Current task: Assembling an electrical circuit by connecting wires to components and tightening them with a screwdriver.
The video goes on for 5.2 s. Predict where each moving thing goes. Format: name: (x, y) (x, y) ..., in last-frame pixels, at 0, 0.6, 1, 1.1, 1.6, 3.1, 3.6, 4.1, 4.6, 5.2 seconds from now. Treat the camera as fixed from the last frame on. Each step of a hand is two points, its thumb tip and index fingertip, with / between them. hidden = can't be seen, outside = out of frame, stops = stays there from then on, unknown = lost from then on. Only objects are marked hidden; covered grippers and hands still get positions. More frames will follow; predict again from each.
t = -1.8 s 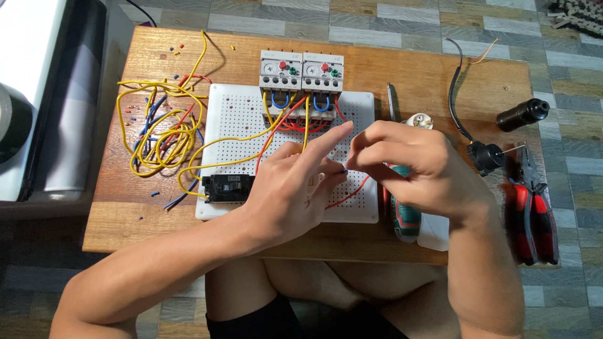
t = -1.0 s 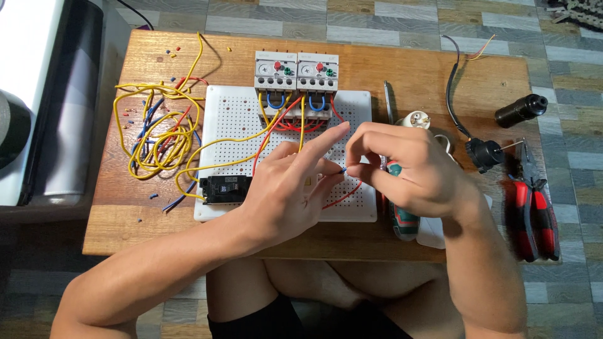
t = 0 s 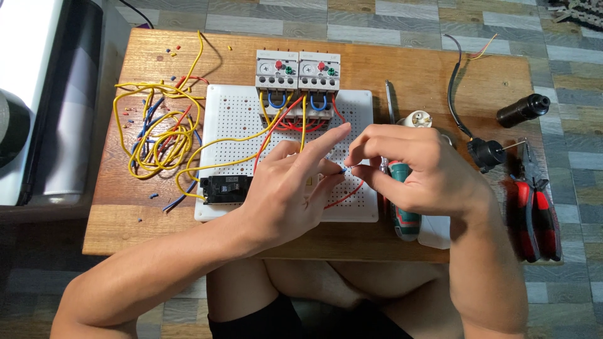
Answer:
red wire with black tip: (350, 195) (349, 195) (349, 196) (348, 196) (350, 196) (350, 196) (351, 195) (350, 194) (366, 181) hidden
left hand: (337, 176)/(344, 129) (338, 177)/(345, 129) (337, 176)/(346, 130) (339, 177)/(346, 131) (338, 178)/(347, 131) (338, 176)/(346, 132) (339, 177)/(346, 131) (338, 177)/(347, 131) (352, 189)/(343, 138) (365, 198)/(387, 178)
right hand: (366, 176)/(359, 167) (366, 177)/(361, 173) (365, 181)/(360, 169) (363, 183)/(361, 168) (366, 177)/(361, 171) (377, 175)/(364, 172) (367, 170)/(361, 169) (350, 170)/(356, 168) (380, 130)/(385, 138) (371, 120)/(375, 110)

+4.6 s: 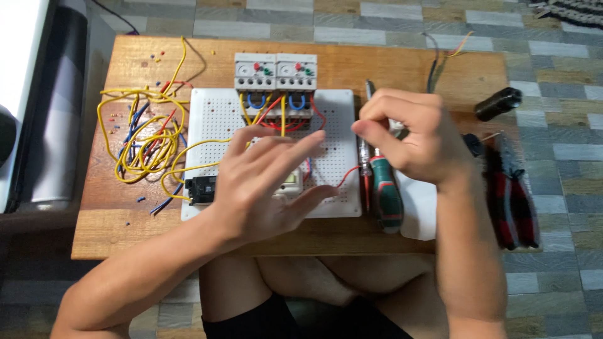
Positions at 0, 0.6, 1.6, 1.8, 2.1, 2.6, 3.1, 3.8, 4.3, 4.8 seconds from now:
red wire with black tip: (345, 176) hidden (350, 185) (345, 184) (336, 179) (313, 166) (294, 131) (294, 166) (306, 167) (315, 165)
white lamp socket: (394, 122) (394, 122) (394, 122) (394, 122) (388, 127) (395, 124) (355, 137) (333, 175) (336, 171) (336, 171)
left hand: (333, 185)/(320, 136) (350, 195)/(370, 174) (330, 203)/(340, 189) (322, 199)/(344, 179) (327, 198)/(352, 183) (319, 172)/(329, 165) (299, 124)/(305, 122) (298, 131)/(309, 126) (312, 143)/(316, 134) (315, 139)/(323, 131)
right hand: (358, 128)/(363, 136) (350, 120)/(352, 111) (425, 79)/(418, 71) (410, 123)/(403, 103) (384, 140)/(383, 112) (376, 138)/(378, 92) (353, 151)/(342, 111) (340, 184)/(331, 162) (364, 148)/(357, 128) (399, 111)/(403, 90)

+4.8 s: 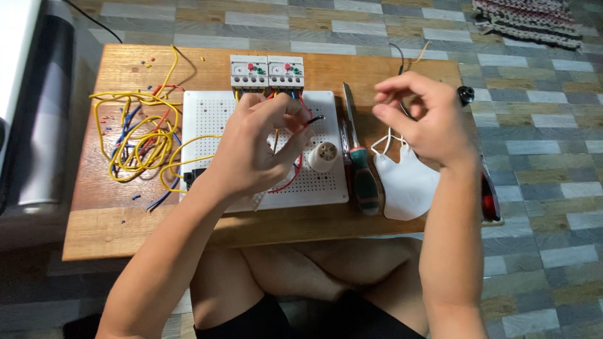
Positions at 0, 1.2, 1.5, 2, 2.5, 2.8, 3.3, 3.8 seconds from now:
red wire with black tip: (301, 158) (335, 146) (337, 147) (329, 144) (332, 152) (320, 172) stops
white lamp socket: (322, 156) (331, 165) (334, 172) (332, 173) (332, 165) stops
green and red screwdriver: (357, 153) (382, 149) (430, 124) (446, 98) (435, 106) (434, 114) (434, 116) (438, 122)
left hand: (300, 133)/(307, 125) (333, 155)/(335, 146) (335, 154)/(331, 145) (324, 160)/(324, 149) (320, 168)/(328, 150) (326, 182)/(334, 159) (331, 176)/(328, 159) (330, 176)/(329, 159)
right hand: (372, 111)/(374, 93) (397, 189)/(403, 163) (479, 128)/(511, 103) (564, 38)/(527, 10) (538, 73)/(499, 46) (536, 83)/(496, 54) (535, 94)/(497, 51) (543, 111)/(502, 55)

